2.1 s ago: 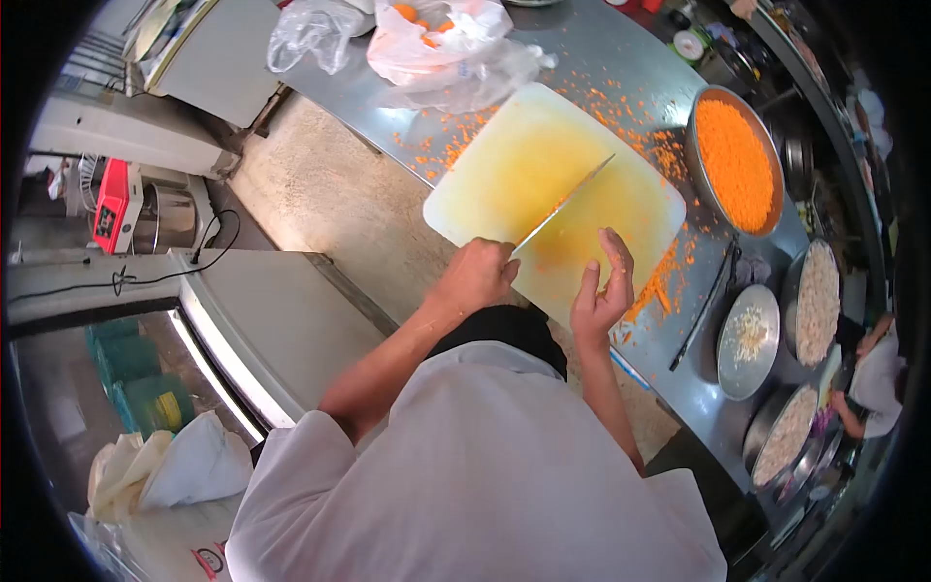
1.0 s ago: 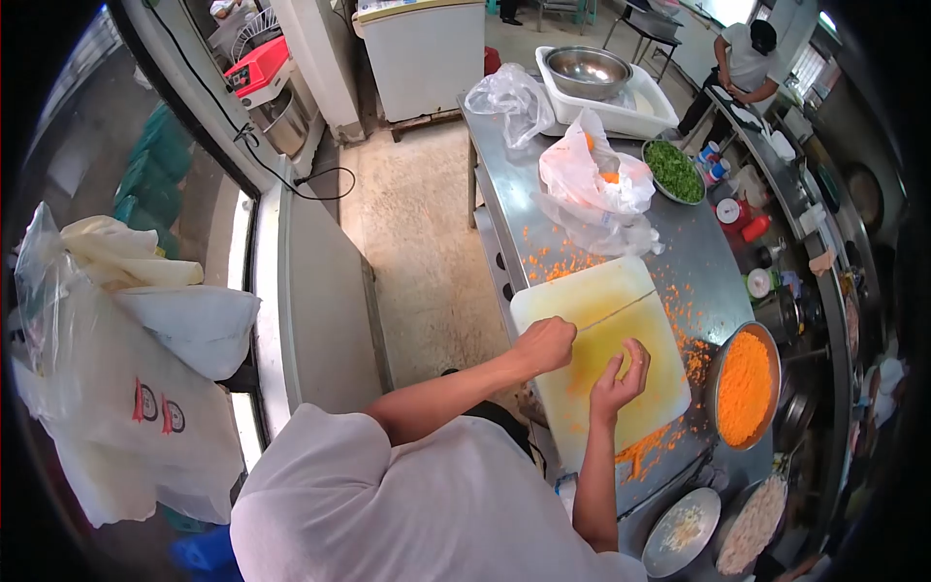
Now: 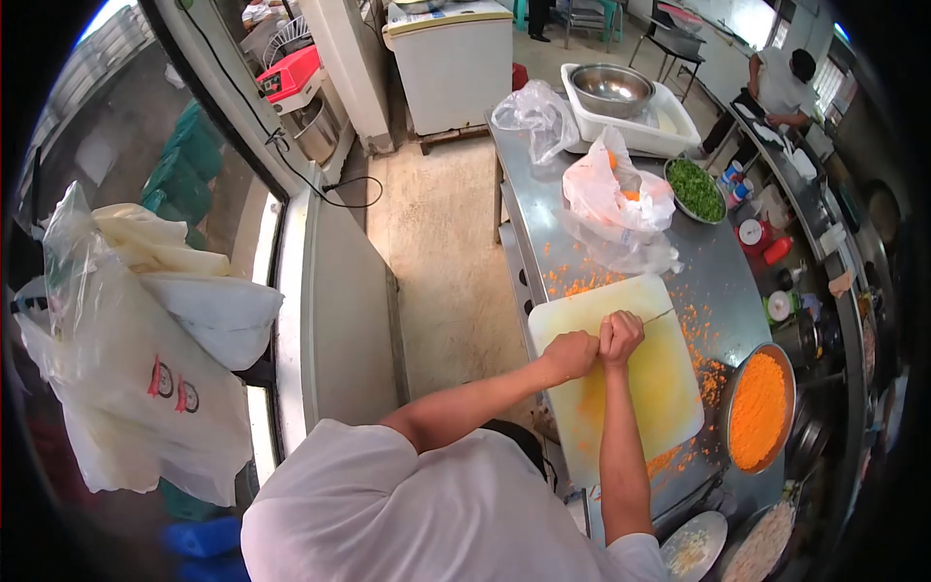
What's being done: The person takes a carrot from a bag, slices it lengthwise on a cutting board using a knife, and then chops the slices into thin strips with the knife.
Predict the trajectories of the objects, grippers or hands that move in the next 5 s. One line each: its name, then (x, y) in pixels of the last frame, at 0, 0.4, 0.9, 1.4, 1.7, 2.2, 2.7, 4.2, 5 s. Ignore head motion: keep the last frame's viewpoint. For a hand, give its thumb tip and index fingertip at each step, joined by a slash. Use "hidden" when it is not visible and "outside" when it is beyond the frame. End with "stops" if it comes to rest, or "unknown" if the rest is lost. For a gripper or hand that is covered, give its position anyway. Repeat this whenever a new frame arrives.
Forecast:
cleaver with wooden handle: (644, 323) (643, 319) (631, 324) (634, 333) (639, 330) (634, 327) (628, 324) (606, 296) (625, 299)
large peeled carrot: hidden hidden hidden hidden hidden hidden hidden (615, 205) (668, 360)
left hand: (587, 355)/(582, 352) (583, 355)/(582, 350) (583, 354)/(585, 344) (591, 360)/(592, 358) (592, 361)/(592, 360) (587, 358)/(587, 353) (579, 342)/(577, 344) (575, 308)/(578, 307) (575, 304)/(571, 303)
right hand: (608, 312)/(613, 326) (606, 308)/(613, 323) (661, 358)/(668, 350) (663, 352)/(665, 354) (664, 354)/(665, 355) (665, 359)/(667, 361) (675, 360)/(672, 359) (619, 168)/(623, 165) (689, 341)/(715, 348)

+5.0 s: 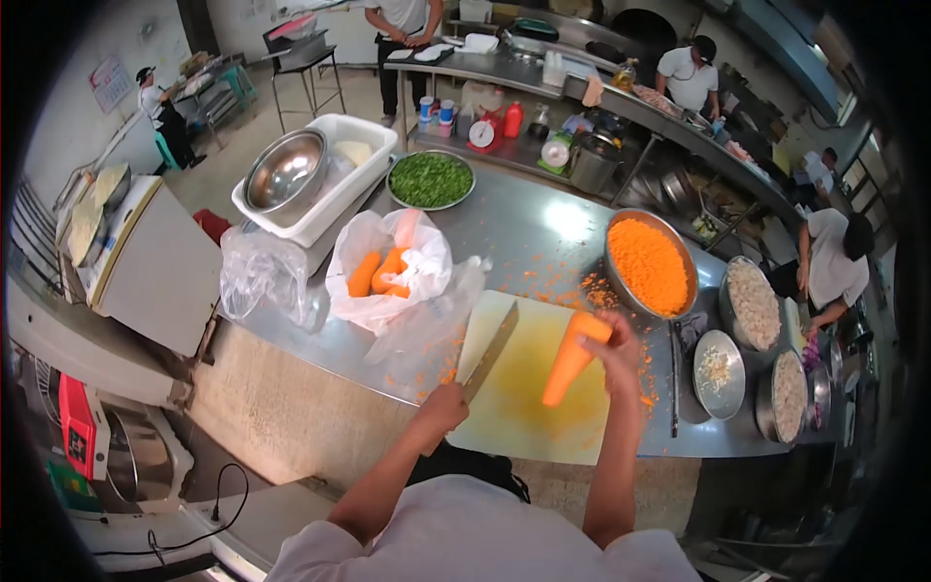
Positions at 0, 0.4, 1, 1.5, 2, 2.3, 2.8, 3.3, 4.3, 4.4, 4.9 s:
cleaver with wooden handle: (490, 354) (509, 358) (517, 343) (517, 348) (517, 348) (517, 348) (523, 348) (577, 303) (526, 333) (510, 331) (512, 364)
large peeled carrot: (573, 356) (554, 390) (554, 389) (554, 391) (555, 390) (555, 391) (559, 390) (560, 389) (560, 389) (558, 389) (537, 377)
left hand: (464, 400)/(460, 400) (484, 412)/(481, 410) (510, 384)/(496, 377) outside outside outside (487, 411)/(485, 394) (551, 361)/(541, 348) (481, 356)/(472, 381) (468, 369)/(460, 390) (490, 417)/(486, 407)
right hand: (578, 337)/(597, 310) (571, 380)/(587, 358) (571, 377)/(584, 359) (572, 377)/(584, 358) (573, 378)/(584, 360) (572, 378)/(582, 359) (580, 377)/(590, 359) (650, 374)/(657, 361) (600, 391)/(606, 377) (574, 383)/(586, 365) (545, 365)/(561, 341)

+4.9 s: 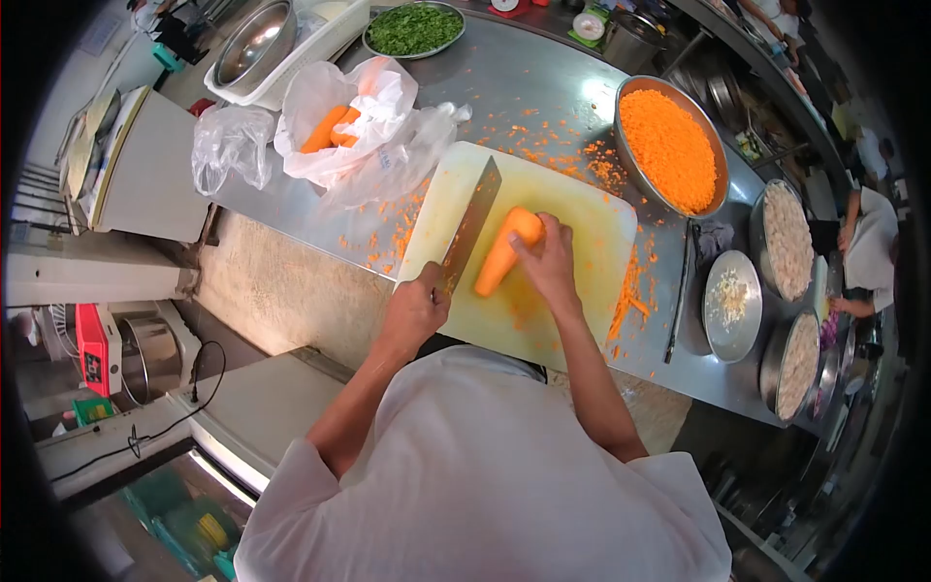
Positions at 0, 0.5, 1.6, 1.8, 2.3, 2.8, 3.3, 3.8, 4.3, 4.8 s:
cleaver with wooden handle: (470, 228) (472, 228) (498, 217) (487, 232) (502, 213) (513, 206) (489, 226) (475, 220) (488, 228) (486, 233)
left hand: (437, 291)/(433, 278) (440, 291)/(437, 275) (454, 290)/(457, 269) (434, 314)/(435, 291) (453, 281)/(457, 260) (468, 266)/(471, 245) (447, 280)/(446, 261) (430, 285)/(432, 259) (439, 307)/(443, 280) (431, 317)/(436, 286)
right hand: (515, 236)/(541, 210) (521, 217)/(516, 210) (519, 218)/(514, 208) (519, 219)/(515, 212) (521, 219)/(517, 211) (521, 222)/(516, 213) (514, 222)/(526, 208) (516, 211)/(525, 195) (524, 218)/(514, 209) (521, 217)/(516, 209)

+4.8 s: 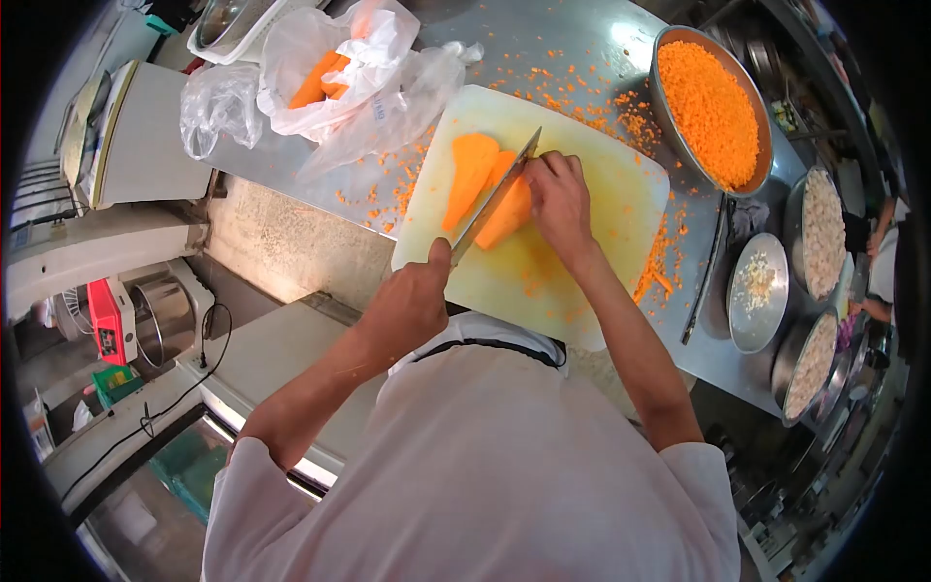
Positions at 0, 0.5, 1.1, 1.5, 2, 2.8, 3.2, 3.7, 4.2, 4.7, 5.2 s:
cleaver with wooden handle: (495, 198) (494, 200) (500, 200) (517, 176) (538, 157) (532, 168) (520, 192) (508, 205) (527, 184) (536, 178) (548, 164)
large peeled carrot: (506, 211) (508, 212) (512, 212) (510, 214) (520, 208) (518, 212) (516, 216) (518, 215) (520, 215) (523, 212) (531, 209)
left hand: (430, 291)/(436, 256) (433, 288)/(439, 255) (439, 286)/(445, 255) (459, 251)/(464, 227) (486, 220)/(492, 200) (475, 236)/(481, 209) (468, 269)/(469, 249) (450, 283)/(452, 257) (462, 264)/(467, 234) (480, 244)/(488, 216) (495, 235)/(498, 211)
right hand: (539, 176)/(532, 167) (540, 174)/(536, 167) (543, 174)/(540, 167) (546, 176)/(541, 171) (547, 177)/(544, 170) (550, 174)/(548, 171) (550, 182)/(544, 173) (551, 181)/(548, 172) (553, 178)/(551, 175) (555, 181)/(554, 177) (556, 188)/(557, 184)

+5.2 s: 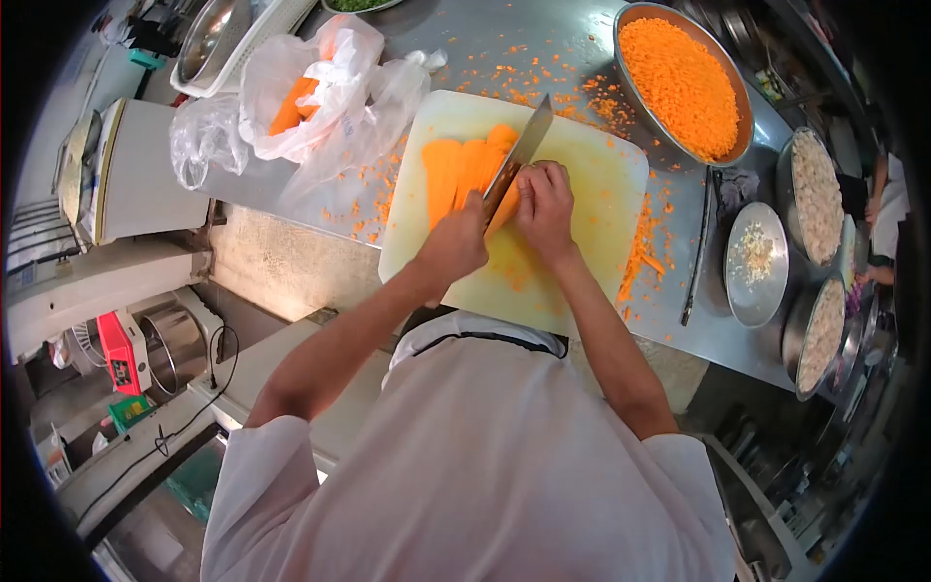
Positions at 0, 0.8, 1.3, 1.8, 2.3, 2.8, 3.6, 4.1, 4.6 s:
cleaver with wooden handle: (516, 157) (517, 167) (527, 161) (518, 184) (509, 189) (522, 182) (529, 187) (400, 170) (431, 273)
large peeled carrot: (503, 204) (485, 180) (481, 177) (476, 183) (471, 183) (472, 179) (478, 185) (472, 192) (476, 184)
left hand: (472, 234)/(473, 210) (466, 234)/(467, 209) (475, 233)/(479, 211) (465, 268)/(468, 245) (444, 281)/(448, 255) (467, 255)/(470, 232) (471, 264)/(476, 242) (384, 257)/(373, 238) (358, 263)/(362, 255)
right hand: (526, 180)/(526, 176) (528, 175)/(527, 172) (531, 177)/(531, 173) (531, 182)/(531, 176) (529, 181)/(531, 177) (536, 182)/(537, 180) (542, 185)/(542, 185) (517, 165)/(523, 143) (509, 129)/(499, 119)

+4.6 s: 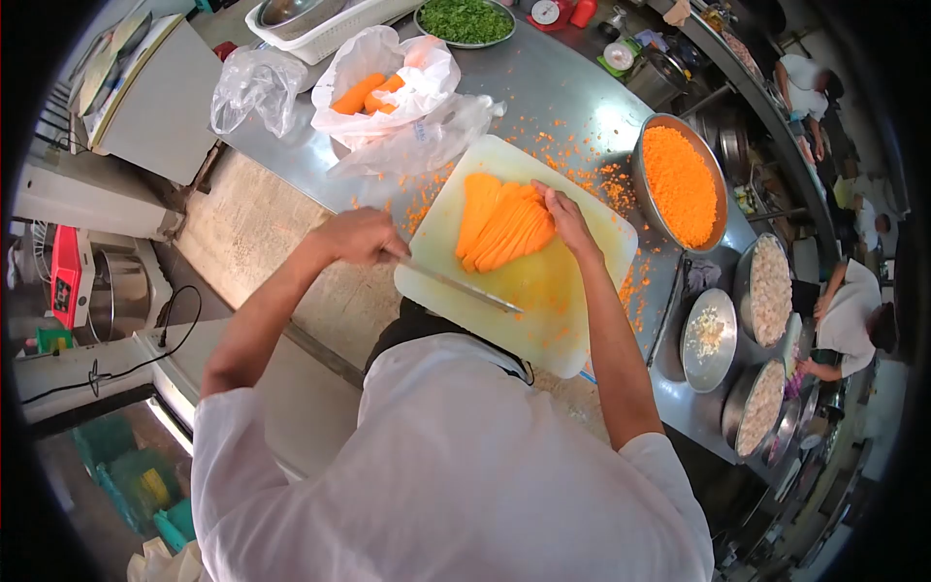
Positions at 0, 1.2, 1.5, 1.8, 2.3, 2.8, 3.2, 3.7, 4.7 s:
cleaver with wooden handle: (454, 284) (382, 179) (397, 199) (391, 189) (380, 186) (401, 193) (428, 214) (446, 208) (431, 214)
large peeled carrot: (503, 223) (506, 227) (507, 231) (506, 237) (504, 234) (501, 233) (509, 237) (509, 233) (483, 218)
left hand: (388, 256)/(395, 250) (345, 249)/(341, 259) (361, 265)/(357, 275) (364, 260)/(361, 268) (363, 257)/(362, 263) (373, 257)/(370, 266) (396, 267)/(392, 276) (417, 258)/(409, 260) (422, 272)/(419, 263)
right hand: (548, 185)/(536, 176) (495, 178)/(470, 166) (498, 182)/(481, 177) (479, 208)/(470, 196) (481, 231)/(478, 193) (501, 237)/(499, 201) (555, 276)/(568, 246) (545, 271)/(570, 232) (357, 94)/(346, 89)

